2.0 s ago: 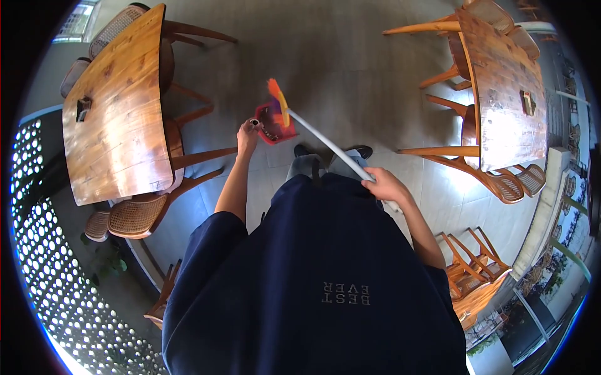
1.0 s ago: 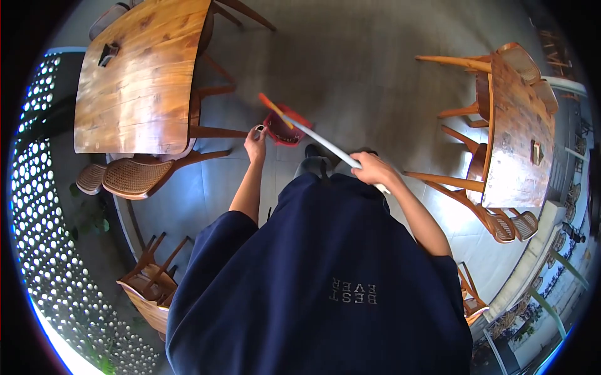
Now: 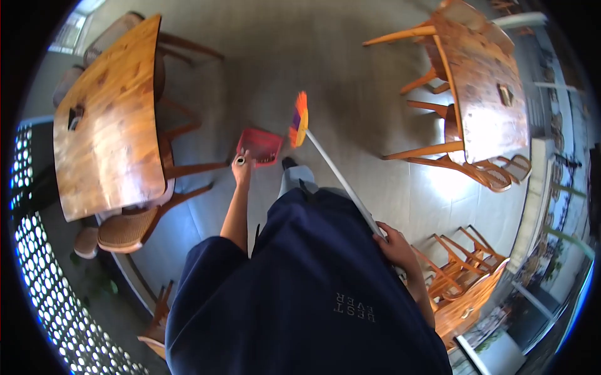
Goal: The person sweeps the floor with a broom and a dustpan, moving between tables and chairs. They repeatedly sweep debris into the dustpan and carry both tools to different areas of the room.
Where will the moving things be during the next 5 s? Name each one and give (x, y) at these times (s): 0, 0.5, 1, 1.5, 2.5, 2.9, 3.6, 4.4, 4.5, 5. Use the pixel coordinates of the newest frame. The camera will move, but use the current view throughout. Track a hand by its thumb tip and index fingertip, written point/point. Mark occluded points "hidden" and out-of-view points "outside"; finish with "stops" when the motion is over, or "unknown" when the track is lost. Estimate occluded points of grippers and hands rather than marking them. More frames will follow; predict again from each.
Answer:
orange and purple broom with pale handle: (334, 170) (368, 269) (327, 339) (309, 325) (317, 362) (314, 368) outside outside outside outside
red long-handled dustpan: (258, 148) (313, 191) (372, 299) (381, 337) outside outside outside outside outside outside
left hand: (249, 152)/(249, 157) (298, 168)/(295, 174) (386, 292)/(381, 288) (402, 326)/(401, 322) outside/(370, 374) outside outside outside outside outside
right hand: (377, 236)/(378, 223) (345, 302)/(347, 296) (306, 340)/(302, 336) (304, 318)/(304, 313) (316, 362)/(317, 361) (314, 368)/(315, 367) outside outside outside outside

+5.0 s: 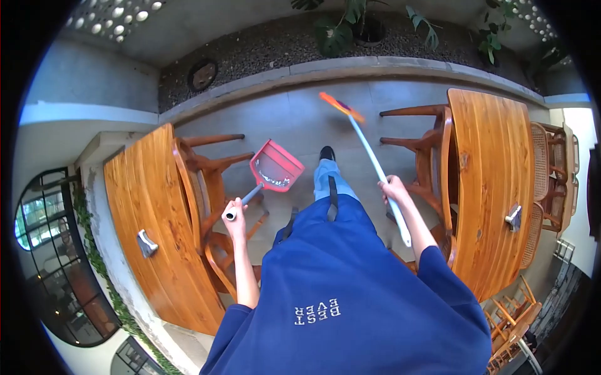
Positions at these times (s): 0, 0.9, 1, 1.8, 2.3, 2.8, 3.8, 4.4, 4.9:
orange and purple broom with pale handle: (372, 157) (341, 114) (334, 128) (338, 122) (326, 131) (302, 134) (300, 156) (323, 184) (324, 189)
red long-handled dustpan: (275, 167) (270, 119) (268, 121) (266, 129) (263, 117) (255, 106) (259, 110) (282, 121) (297, 124)
left hand: (237, 197)/(242, 208) (244, 140)/(244, 143) (243, 143)/(243, 145) (233, 144)/(232, 139) (234, 117)/(234, 113) (232, 101)/(231, 100) (233, 101)/(234, 99) (264, 110)/(262, 106) (277, 105)/(279, 100)
right hand: (380, 183)/(382, 185) (341, 137)/(345, 140) (335, 151)/(341, 155) (348, 163)/(352, 160) (326, 179)/(334, 171) (296, 175)/(304, 175) (279, 222)/(291, 221) (312, 225)/(314, 225) (294, 247)/(303, 246)

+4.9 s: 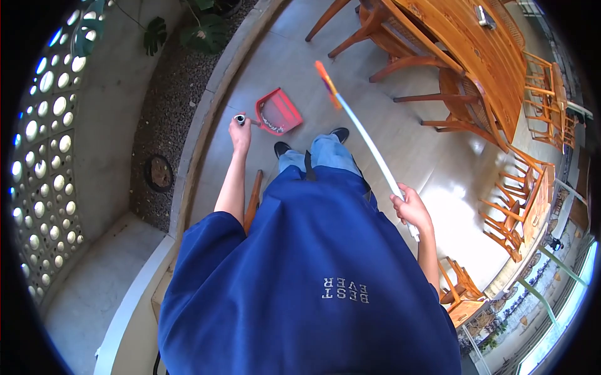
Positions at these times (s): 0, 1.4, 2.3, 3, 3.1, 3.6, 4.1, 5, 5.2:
orange and purple broom with pale handle: (363, 134) (293, 150) (438, 172) (396, 171) (408, 173) (380, 150) (373, 138) (357, 122) (344, 119)
red long-handled dustpan: (277, 112) (237, 141) (309, 102) (315, 93) (309, 93) (287, 88) (281, 68) stops
left hand: (246, 118)/(242, 114) (213, 164)/(210, 159) (255, 106)/(252, 107) (257, 76)/(257, 76) (257, 68)/(256, 69) (260, 68)/(258, 66) (253, 51)/(251, 52) (251, 55)/(248, 52) (255, 56)/(254, 52)
right hand: (393, 197)/(394, 189) (344, 191)/(340, 190) (429, 194)/(430, 194) (391, 206)/(391, 205) (399, 215)/(399, 215) (363, 172)/(367, 169) (366, 187)/(369, 185) (347, 179)/(351, 176) (325, 155)/(329, 154)

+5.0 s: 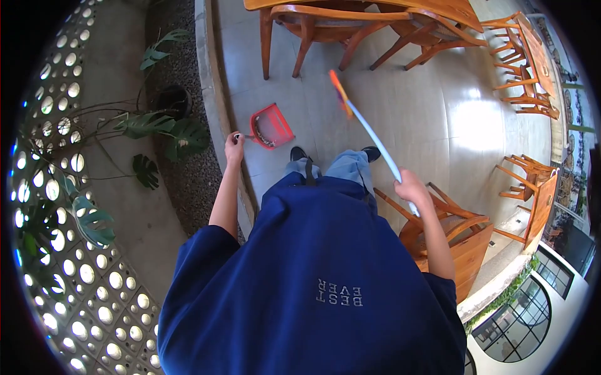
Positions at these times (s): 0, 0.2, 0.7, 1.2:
orange and purple broom with pale handle: (370, 131) (357, 134) (326, 142) (315, 145)
left hand: (241, 135)/(237, 133) (246, 133)/(241, 130) (245, 138)/(241, 134) (254, 137)/(248, 135)
right hand: (396, 182)/(396, 176) (365, 173)/(367, 169) (361, 189)/(362, 184) (357, 175)/(354, 172)

